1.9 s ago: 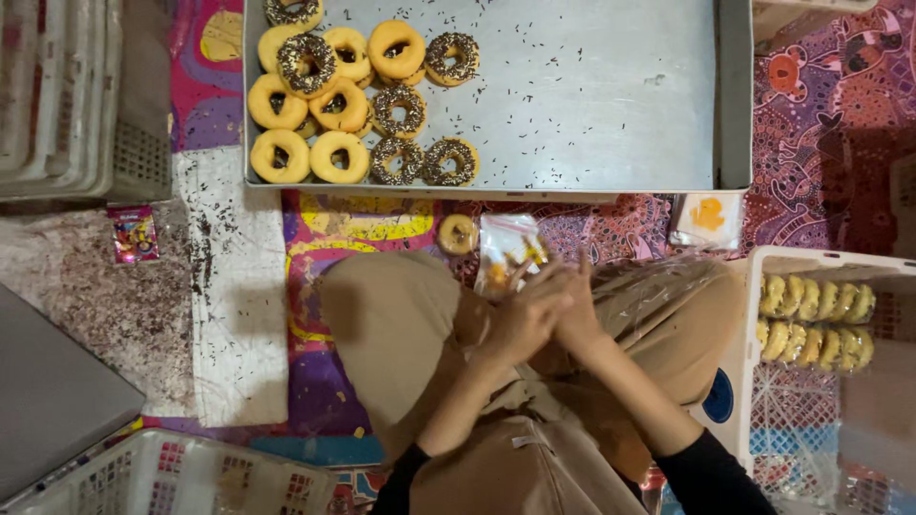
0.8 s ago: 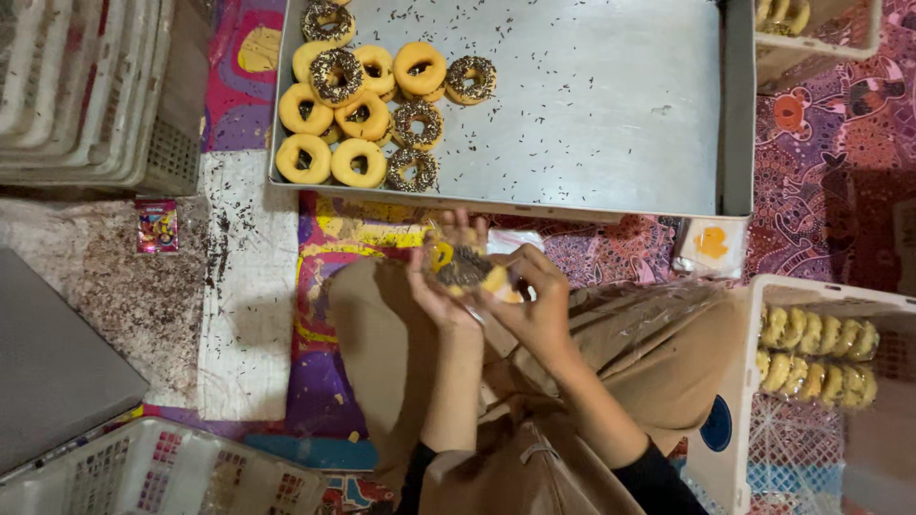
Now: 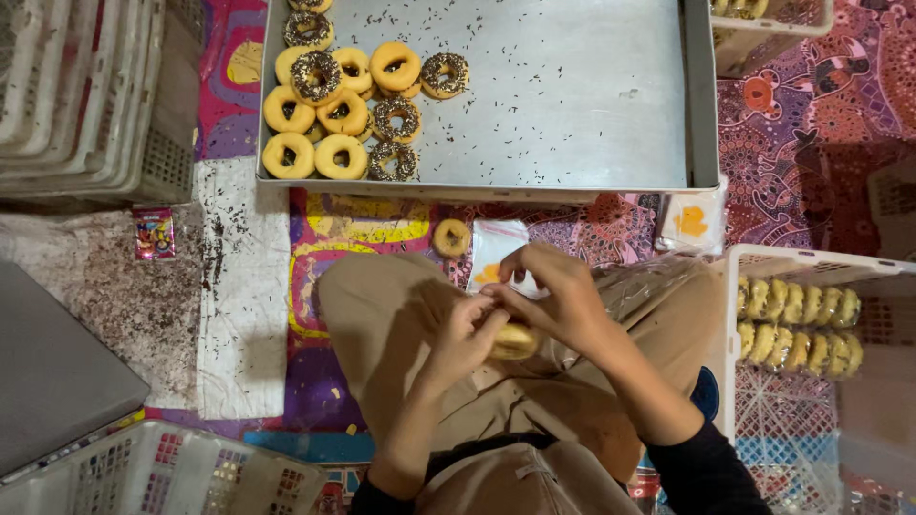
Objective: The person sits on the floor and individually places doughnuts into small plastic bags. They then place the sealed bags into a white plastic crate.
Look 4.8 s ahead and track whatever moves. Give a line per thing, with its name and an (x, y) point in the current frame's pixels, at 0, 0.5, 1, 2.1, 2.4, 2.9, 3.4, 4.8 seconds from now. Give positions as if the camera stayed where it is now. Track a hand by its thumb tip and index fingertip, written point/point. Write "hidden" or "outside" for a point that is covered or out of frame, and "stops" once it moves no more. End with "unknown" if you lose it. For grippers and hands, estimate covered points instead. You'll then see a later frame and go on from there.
chocolate sprinkle doughnut: (512, 340) (487, 336) (481, 267) (431, 254) (431, 241) (424, 238) (415, 229) (410, 228)
small clear plastic bag: (511, 332) (487, 328) (475, 265) (431, 254) hidden hidden hidden hidden
left hand: (506, 314)/(512, 310) (482, 310)/(486, 302) (471, 296)/(414, 255) (411, 261)/(403, 271) (423, 253)/(403, 232) (442, 252)/(413, 226) (436, 227)/(408, 210) (430, 239)/(398, 216)
right hand: (499, 291)/(502, 272) (527, 285)/(523, 266) (482, 286)/(485, 245) (483, 273)/(495, 253) (488, 267)/(485, 251) (457, 272)/(458, 263) (448, 262)/(451, 262) (451, 262)/(447, 249)

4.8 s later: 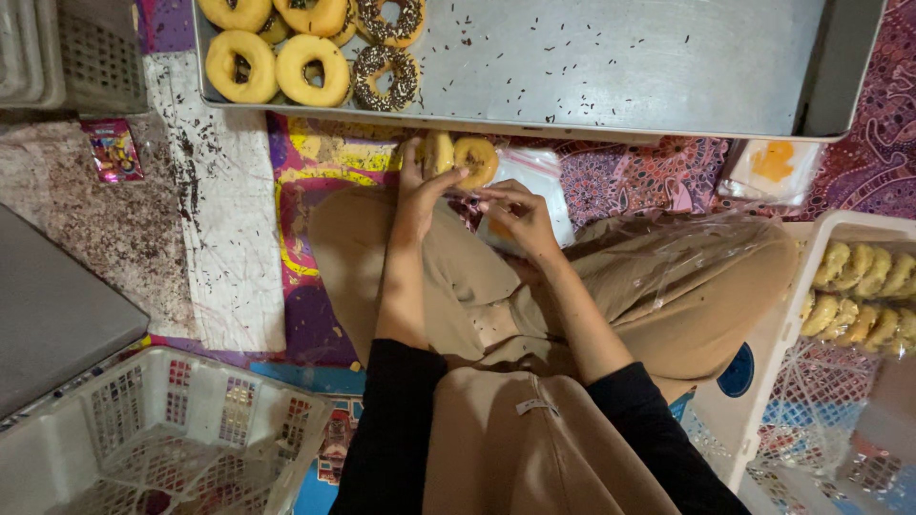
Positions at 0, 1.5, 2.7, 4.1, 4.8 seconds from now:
chocolate sprinkle doughnut: (438, 154) (432, 153) (423, 158) (383, 275) (450, 162)
bagged doughnut: (474, 162) (468, 162) (458, 167) (444, 278) hidden
left hand: (462, 173)/(424, 135) (455, 176)/(424, 132) (452, 178)/(411, 132) (461, 285)/(344, 209) (468, 183)/(427, 146)
right hand: (484, 208)/(481, 191) (492, 200)/(476, 194) (468, 205)/(464, 202) (536, 291)/(534, 293) (558, 215)/(560, 211)

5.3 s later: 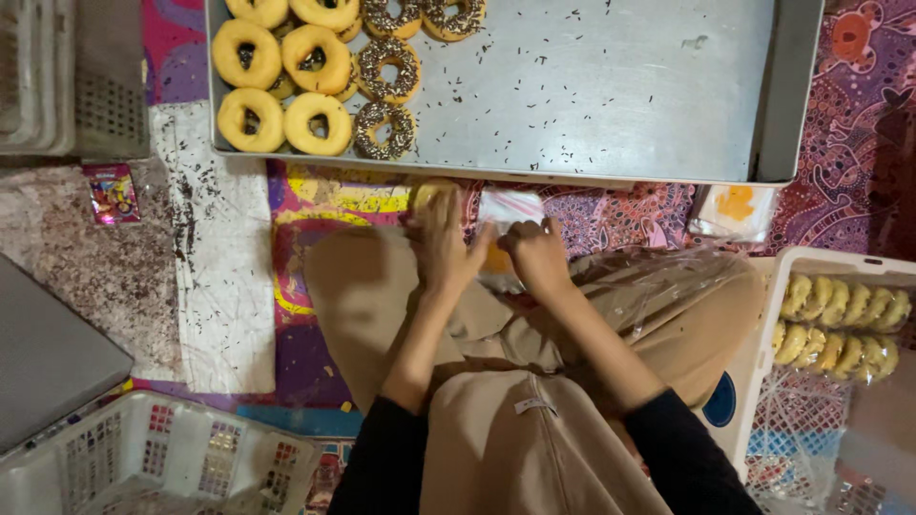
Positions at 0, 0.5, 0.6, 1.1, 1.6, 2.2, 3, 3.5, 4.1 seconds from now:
chocolate sprinkle doughnut: (384, 130) (384, 130) (384, 130) (404, 101) (435, 315) (599, 449) (615, 433) (646, 407) (549, 445)
small clear plastic bag: (498, 255) (434, 247) (373, 256) (341, 218) (446, 250) (540, 321) (541, 364) (513, 309) (475, 348)
left hand: (490, 225)/(462, 200) (397, 250)/(384, 222) (335, 241)/(338, 222) (296, 217)/(335, 184) (407, 247)/(415, 198) (517, 286)/(499, 237) (524, 351)/(517, 344) (515, 366)/(459, 299) (433, 296)/(443, 303)
right hand: (513, 250)/(505, 242) (461, 305)/(449, 255) (450, 222)/(426, 193) (462, 149)/(448, 82) (482, 297)/(488, 242) (569, 375)/(574, 370) (584, 344)/(580, 319) (536, 328)/(552, 287) (496, 319)/(495, 310)

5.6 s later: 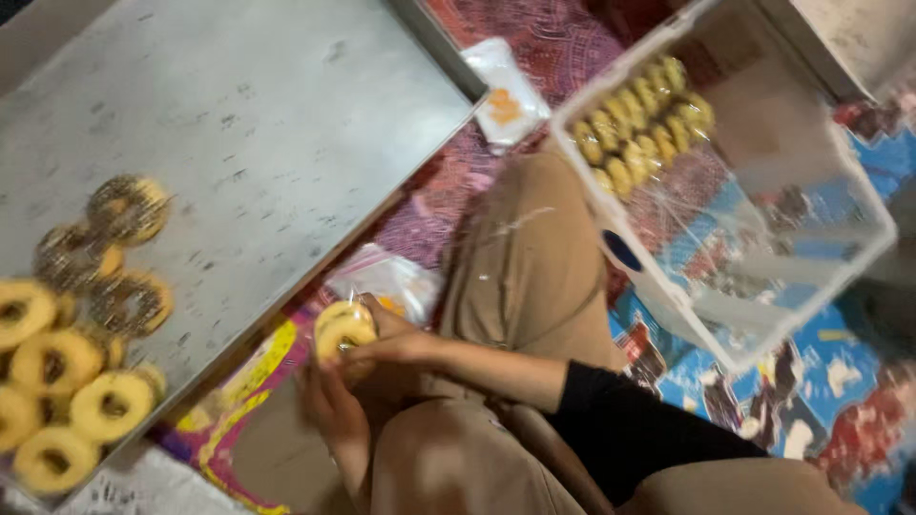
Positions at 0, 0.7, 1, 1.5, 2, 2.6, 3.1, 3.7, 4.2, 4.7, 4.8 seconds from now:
bagged doughnut: (341, 320) (654, 243) hidden hidden hidden hidden hidden hidden hidden hidden hidden
yellow doughnut: (112, 406) (112, 406) (112, 406) (112, 406) (112, 406) (112, 406) (158, 427) (223, 476) (411, 459) (417, 484) (414, 471)
small clear plastic bag: hidden hidden hidden (367, 314) (370, 316) (215, 496) (207, 472) (223, 488) (408, 452) (420, 464) (419, 452)
left hand: (326, 372)/(328, 361) (346, 379)/(319, 370) (333, 396)/(300, 390) (345, 361)/(305, 356) (336, 321)/(317, 326) outside/(172, 508) (170, 499)/(167, 476) (226, 492)/(179, 427) (353, 424)/(346, 389) (401, 427)/(398, 424) (401, 424)/(397, 423)
right hand: (348, 355)/(342, 311) (641, 256)/(679, 219) (663, 228)/(678, 200) (357, 295)/(348, 279) (374, 296)/(373, 295) (147, 463)/(187, 416) (171, 463)/(130, 409) (268, 444)/(282, 422) (355, 434)/(337, 431) (394, 459)/(353, 471) (400, 419)/(365, 423)

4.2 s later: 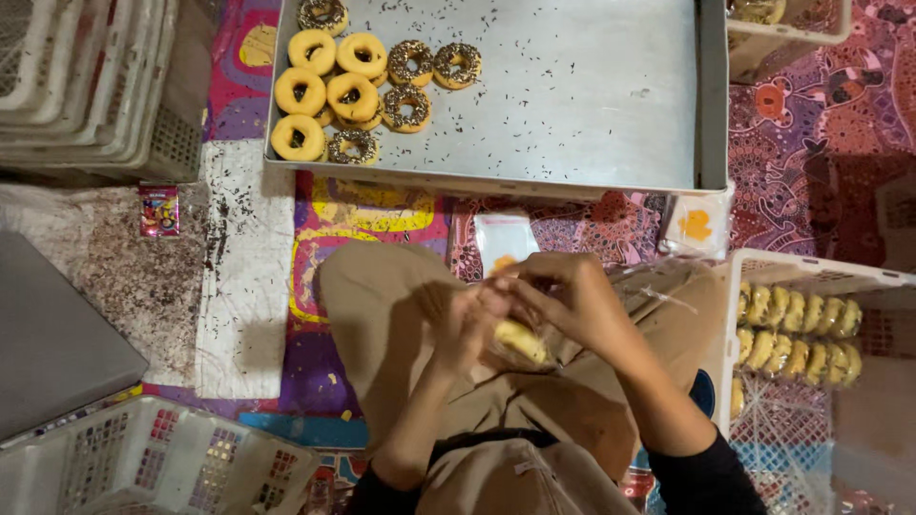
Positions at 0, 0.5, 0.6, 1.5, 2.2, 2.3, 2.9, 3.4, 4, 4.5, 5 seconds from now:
yellow doughnut: (520, 342) (521, 356) (514, 352) (455, 315) (452, 226) stops
chocolate sprinkle doughnut: (405, 109) (405, 109) (405, 109) (405, 109) (405, 109) (405, 109) (405, 109) (410, 116) (415, 238) (490, 298) (519, 347)
small clear plastic bag: (518, 338) (520, 352) (514, 349) (454, 304) hidden hidden hidden hidden hidden hidden hidden
small clear plastic bag: hidden hidden hidden hidden (500, 270) (500, 269) (514, 227) (337, 249) (400, 223) (490, 295) (519, 337)
left hand: (490, 292)/(500, 270) (508, 327)/(501, 326) (505, 327)/(495, 327) (420, 254)/(430, 262) (431, 222)/(428, 222) (432, 220)/(429, 213) (465, 268)/(444, 235) (305, 251)/(331, 223) (386, 225)/(388, 186) (451, 244)/(439, 223) (502, 308)/(510, 292)
right hand: (511, 290)/(504, 277) (531, 324)/(509, 302) (537, 313)/(520, 292) (468, 257)/(467, 272) (501, 255)/(501, 223) (503, 252)/(501, 232) (464, 278)/(464, 238) (412, 139)/(430, 94) (437, 268)/(436, 214) (496, 280)/(490, 275) (515, 300)/(500, 268)

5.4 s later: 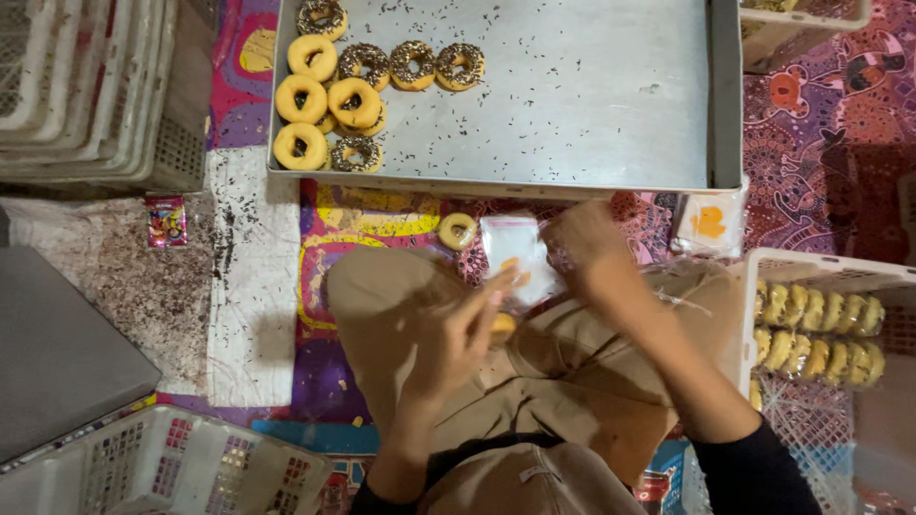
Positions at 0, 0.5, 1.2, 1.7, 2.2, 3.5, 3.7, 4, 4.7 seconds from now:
chocolate sprinkle doughnut: (499, 326) (495, 278) (404, 268) (458, 224) stops
chocolate sprinkle doughnut: (459, 66) (459, 66) (459, 66) (459, 66) (459, 66) (441, 265) (447, 253) (519, 308) (532, 356)
small clear plastic bag: (499, 320) (494, 281) (405, 278) hidden hidden hidden hidden hidden hidden
small clear plastic bag: hidden hidden hidden (503, 271) (531, 242) (427, 258) (444, 256) (517, 308) (533, 353)
left hand: (493, 296)/(500, 274) (477, 321)/(419, 274) (385, 278)/(383, 282) (435, 224)/(419, 207) (532, 281)/(531, 262) (417, 249)/(418, 218) (448, 251)/(448, 214) (470, 266)/(460, 245) (511, 332)/(507, 335)
right hand: (567, 260)/(565, 236) (480, 305)/(487, 261) (434, 277)/(434, 292) (504, 250)/(504, 244) (515, 282)/(512, 236) (473, 283)/(470, 250) (488, 275)/(511, 271) (520, 310)/(519, 300) (544, 342)/(519, 312)

